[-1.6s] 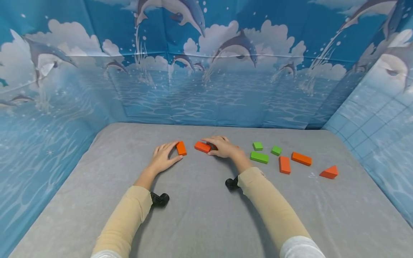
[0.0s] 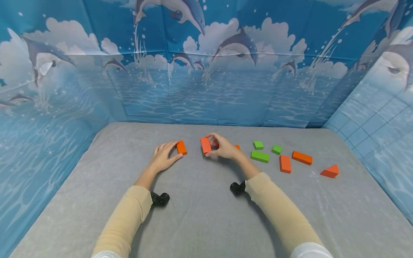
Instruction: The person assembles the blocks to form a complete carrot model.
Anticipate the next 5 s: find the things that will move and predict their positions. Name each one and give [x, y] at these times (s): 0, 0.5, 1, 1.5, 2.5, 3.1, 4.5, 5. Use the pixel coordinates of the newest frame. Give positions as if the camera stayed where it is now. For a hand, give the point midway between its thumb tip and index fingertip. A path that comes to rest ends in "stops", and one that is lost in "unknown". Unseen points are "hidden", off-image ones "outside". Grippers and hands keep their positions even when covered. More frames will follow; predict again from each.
orange rectangular block: [182, 148] [182, 148] [182, 148] [181, 147] [216, 163] stops
red-orange rectangular block: [206, 145] [221, 157] [228, 164] stops
left hand: [187, 148] [186, 148] [187, 148] [186, 148] [220, 162] [222, 165] unknown
right hand: [212, 145] [228, 157] [234, 164] [233, 166] [233, 166] [232, 166] [287, 154] [294, 162]

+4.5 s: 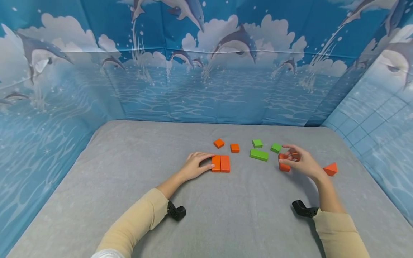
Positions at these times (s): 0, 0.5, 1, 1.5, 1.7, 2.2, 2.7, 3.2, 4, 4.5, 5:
red-orange rectangular block: [284, 163] [284, 162] [284, 162] [268, 155] [251, 158] [236, 163] [234, 164] stops
right hand: [287, 153] [293, 160] [293, 162] [276, 155] [259, 158] [243, 163] [241, 163] [241, 164] [243, 146] stops

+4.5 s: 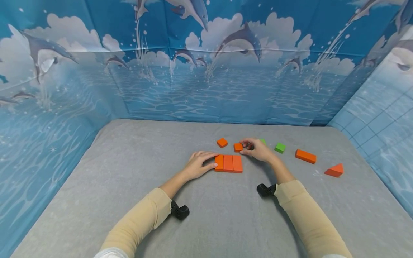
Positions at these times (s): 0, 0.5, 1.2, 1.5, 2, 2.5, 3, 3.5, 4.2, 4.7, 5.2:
small orange square block: [238, 147] [238, 145] [226, 168] [225, 172] stops
right hand: [246, 147] [245, 146] [234, 169] [234, 173] [232, 175] [233, 176] [233, 173] [234, 144] [228, 145] [230, 146] [233, 147]

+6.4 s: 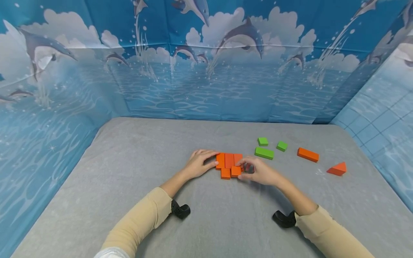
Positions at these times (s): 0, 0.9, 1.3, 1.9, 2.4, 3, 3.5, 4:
long orange rectangular block: [308, 155] [308, 155] [308, 155] [308, 155] [308, 155] [308, 154] [308, 154] [294, 147]
right hand: [244, 172] [242, 175] [242, 175] [284, 146] [319, 147] [318, 154] [317, 155] [305, 148]

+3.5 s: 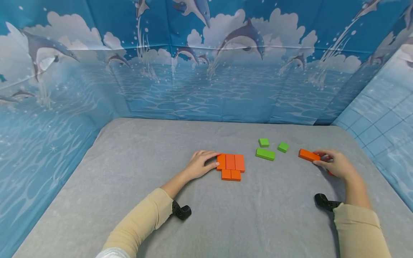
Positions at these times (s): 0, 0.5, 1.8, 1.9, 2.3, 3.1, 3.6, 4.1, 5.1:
long orange rectangular block: [309, 156] [295, 147] [233, 184] stops
right hand: [319, 156] [307, 149] [243, 186] [242, 186] [243, 187] [243, 186] [242, 186] [263, 166] [345, 163]

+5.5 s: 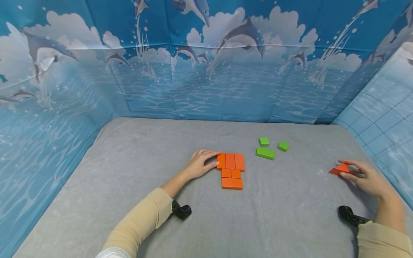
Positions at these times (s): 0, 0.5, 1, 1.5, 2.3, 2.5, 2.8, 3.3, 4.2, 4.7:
orange triangular block: [340, 169] [333, 166] [292, 159] [250, 175] [233, 189] stops
right hand: [343, 167] [341, 165] [300, 161] [257, 178] [239, 193] [238, 193] [237, 193] [237, 193] [237, 194] [245, 181]

